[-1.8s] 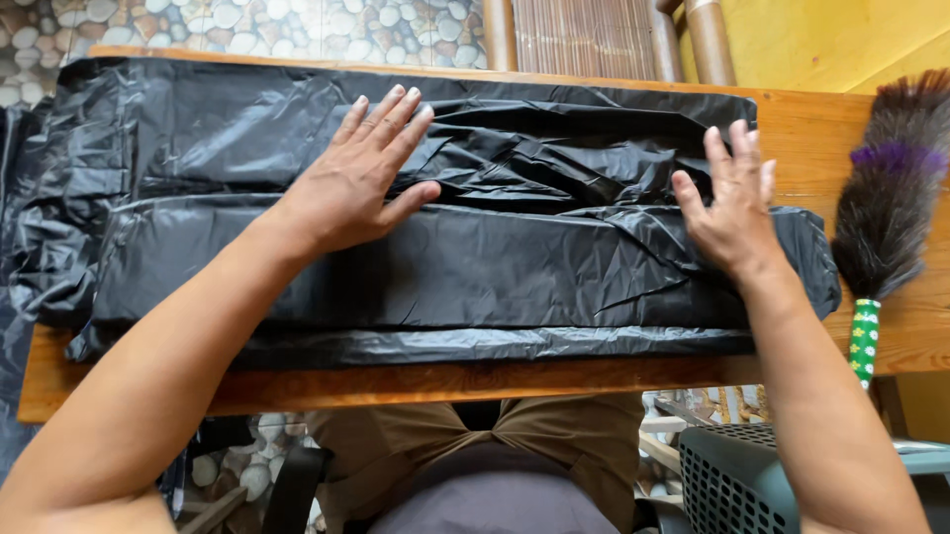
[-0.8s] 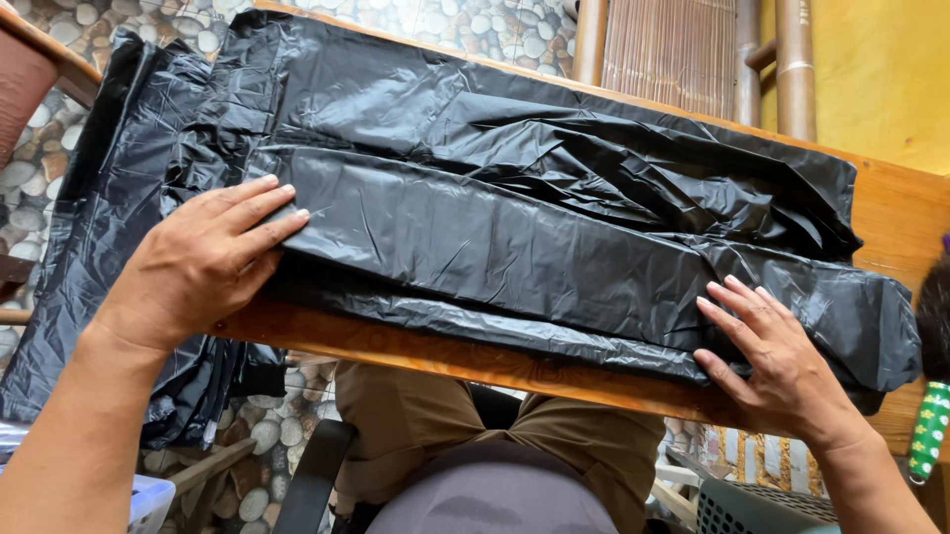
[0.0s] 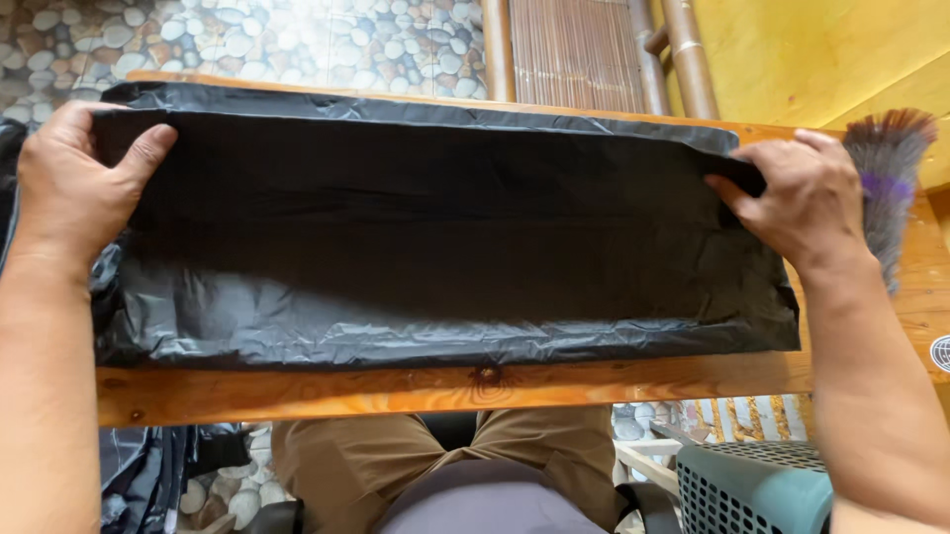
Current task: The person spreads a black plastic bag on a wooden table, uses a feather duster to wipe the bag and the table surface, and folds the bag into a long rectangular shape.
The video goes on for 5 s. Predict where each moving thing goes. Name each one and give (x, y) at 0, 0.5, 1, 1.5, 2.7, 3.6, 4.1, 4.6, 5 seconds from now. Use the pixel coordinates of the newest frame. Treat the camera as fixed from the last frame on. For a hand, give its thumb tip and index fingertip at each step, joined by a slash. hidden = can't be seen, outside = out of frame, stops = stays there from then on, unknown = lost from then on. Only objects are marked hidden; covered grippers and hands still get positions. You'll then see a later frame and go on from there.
black plastic bag: (438, 230) (447, 227) (442, 222) (451, 221) (450, 217) (449, 213) (425, 209) (434, 268) (456, 265)
left hand: (174, 143)/(141, 132) (218, 143)/(161, 136) (220, 135)/(165, 143) (216, 134)/(173, 111) (358, 176)/(360, 141) (365, 185)/(368, 163) (173, 222)/(222, 220) (157, 439)/(183, 317) (177, 319)/(182, 302)
right hand: (711, 192)/(734, 164) (674, 195)/(679, 159) (665, 191)/(670, 157) (640, 162)/(644, 120) (605, 153)/(616, 119) (564, 316)/(515, 282) (596, 263)/(569, 248) (656, 293)/(622, 290) (693, 302)/(672, 297)

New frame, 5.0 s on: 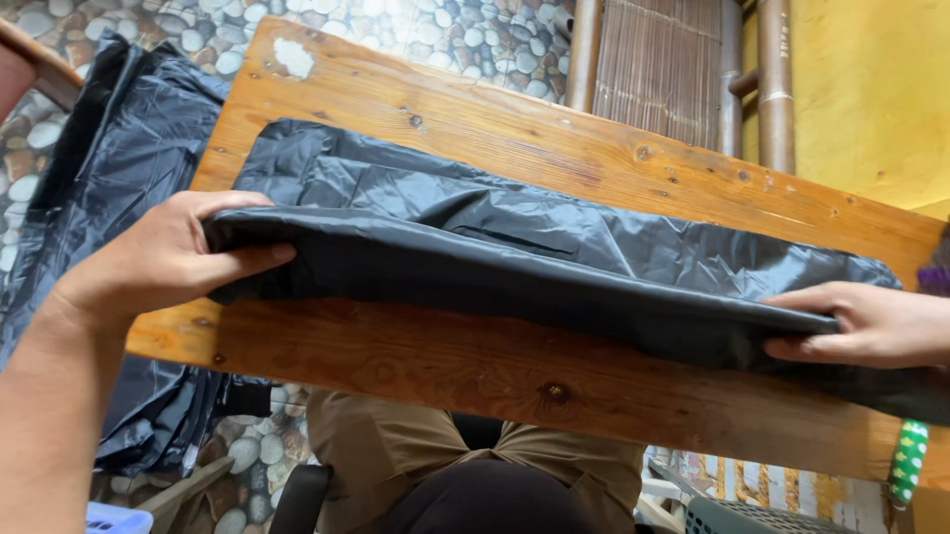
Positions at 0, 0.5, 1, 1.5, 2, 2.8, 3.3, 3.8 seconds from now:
black plastic bag: (557, 267) (565, 261) (550, 236) (547, 239) (559, 235) (562, 235) (530, 236) (562, 243)
left hand: (287, 263)/(289, 246) (291, 207)/(306, 182) (233, 163)/(277, 130) (308, 160)/(280, 138) (514, 213)/(510, 151) (508, 230)/(492, 162) unknown
right hand: (780, 355)/(751, 345) (931, 349)/(930, 326) (890, 282)/(900, 271) (845, 281)/(890, 264) (735, 249)/(758, 204) (749, 293)/(792, 257) (768, 302)/(805, 271) (800, 282)/(825, 245)

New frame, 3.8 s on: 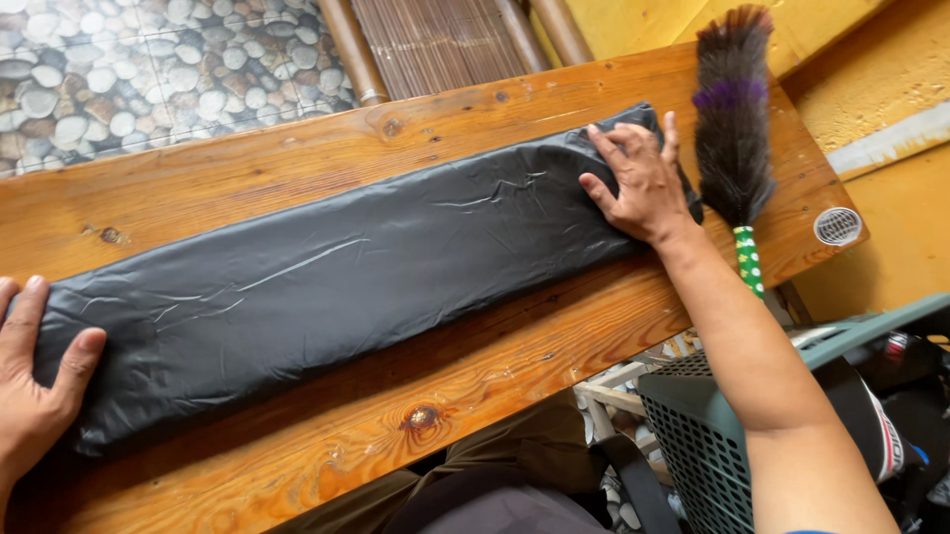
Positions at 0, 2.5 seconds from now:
right hand: (585, 184)/(591, 137) (611, 233)/(631, 184)

